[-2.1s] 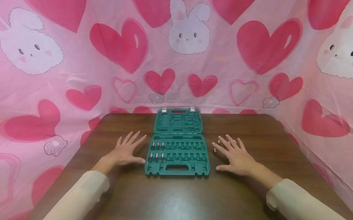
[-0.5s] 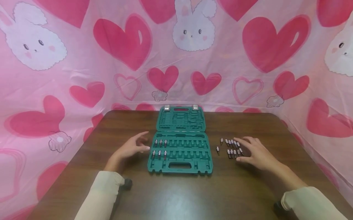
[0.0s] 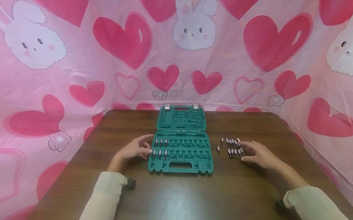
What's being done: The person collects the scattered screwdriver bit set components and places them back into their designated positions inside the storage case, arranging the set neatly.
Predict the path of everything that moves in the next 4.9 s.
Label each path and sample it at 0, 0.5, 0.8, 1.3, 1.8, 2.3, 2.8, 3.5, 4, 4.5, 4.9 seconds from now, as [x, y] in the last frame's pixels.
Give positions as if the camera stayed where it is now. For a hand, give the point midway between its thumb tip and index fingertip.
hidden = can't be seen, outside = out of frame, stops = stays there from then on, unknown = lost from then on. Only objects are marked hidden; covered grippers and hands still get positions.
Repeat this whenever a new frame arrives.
silver and black screwdriver bit socket: [242, 152] [242, 152] [242, 152] [242, 152] [243, 152] [244, 153] [245, 153] [243, 151] [234, 147] [224, 145] [218, 145]
right hand: [241, 152] [242, 153] [241, 154] [242, 154] [244, 155] [246, 156] [246, 157] [244, 153] [235, 148] [226, 146] [218, 146]

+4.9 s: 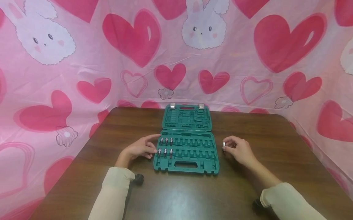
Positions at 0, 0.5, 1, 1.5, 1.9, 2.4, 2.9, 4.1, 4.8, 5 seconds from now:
silver and black screwdriver bit socket: [224, 145] [212, 145] [203, 144] [197, 142] [190, 142] [184, 141] [180, 140] [176, 140] stops
right hand: [224, 146] [213, 146] [204, 145] [196, 143] [190, 143] [183, 142] [179, 140] [175, 139] [176, 140] [177, 142]

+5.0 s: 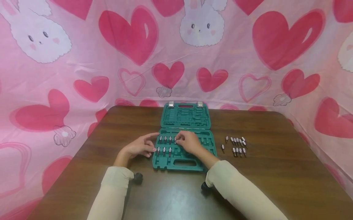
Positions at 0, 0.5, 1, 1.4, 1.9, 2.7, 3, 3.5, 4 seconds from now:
right hand: [176, 141] [182, 144] [188, 149] [197, 149] [210, 145] [221, 146] stops

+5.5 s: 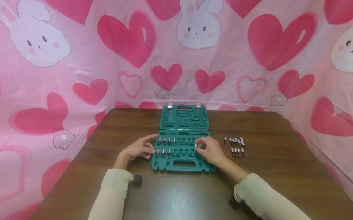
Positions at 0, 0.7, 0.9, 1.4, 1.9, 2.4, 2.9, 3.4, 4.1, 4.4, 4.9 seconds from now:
silver and black screwdriver bit socket: [196, 146] [183, 148] [181, 149] [177, 150] [175, 150] stops
right hand: [195, 148] [182, 150] [180, 150] [176, 151] [174, 151] [173, 151] [173, 150] [173, 149] [173, 149] [174, 148] [182, 143]

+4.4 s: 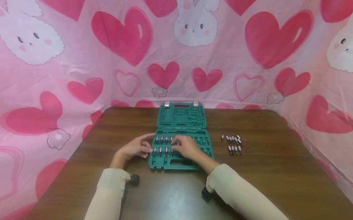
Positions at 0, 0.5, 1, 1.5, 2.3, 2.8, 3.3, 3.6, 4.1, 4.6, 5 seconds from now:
right hand: [171, 147] [179, 142] [191, 141] [206, 142] [222, 145] [231, 144] [237, 147] [239, 150] [241, 151] [241, 150] [235, 147]

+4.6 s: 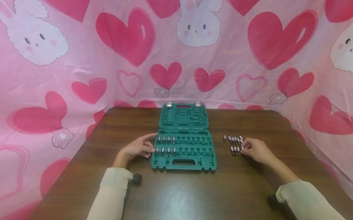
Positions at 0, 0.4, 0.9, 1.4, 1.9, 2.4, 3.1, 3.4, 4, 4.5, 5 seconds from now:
silver and black screwdriver bit socket: [242, 149] [236, 146] [225, 145] [213, 145] [202, 145] [194, 147] [183, 147] [181, 148] stops
right hand: [243, 150] [237, 147] [225, 147] [213, 147] [201, 147] [193, 149] [183, 149] [180, 149] stops

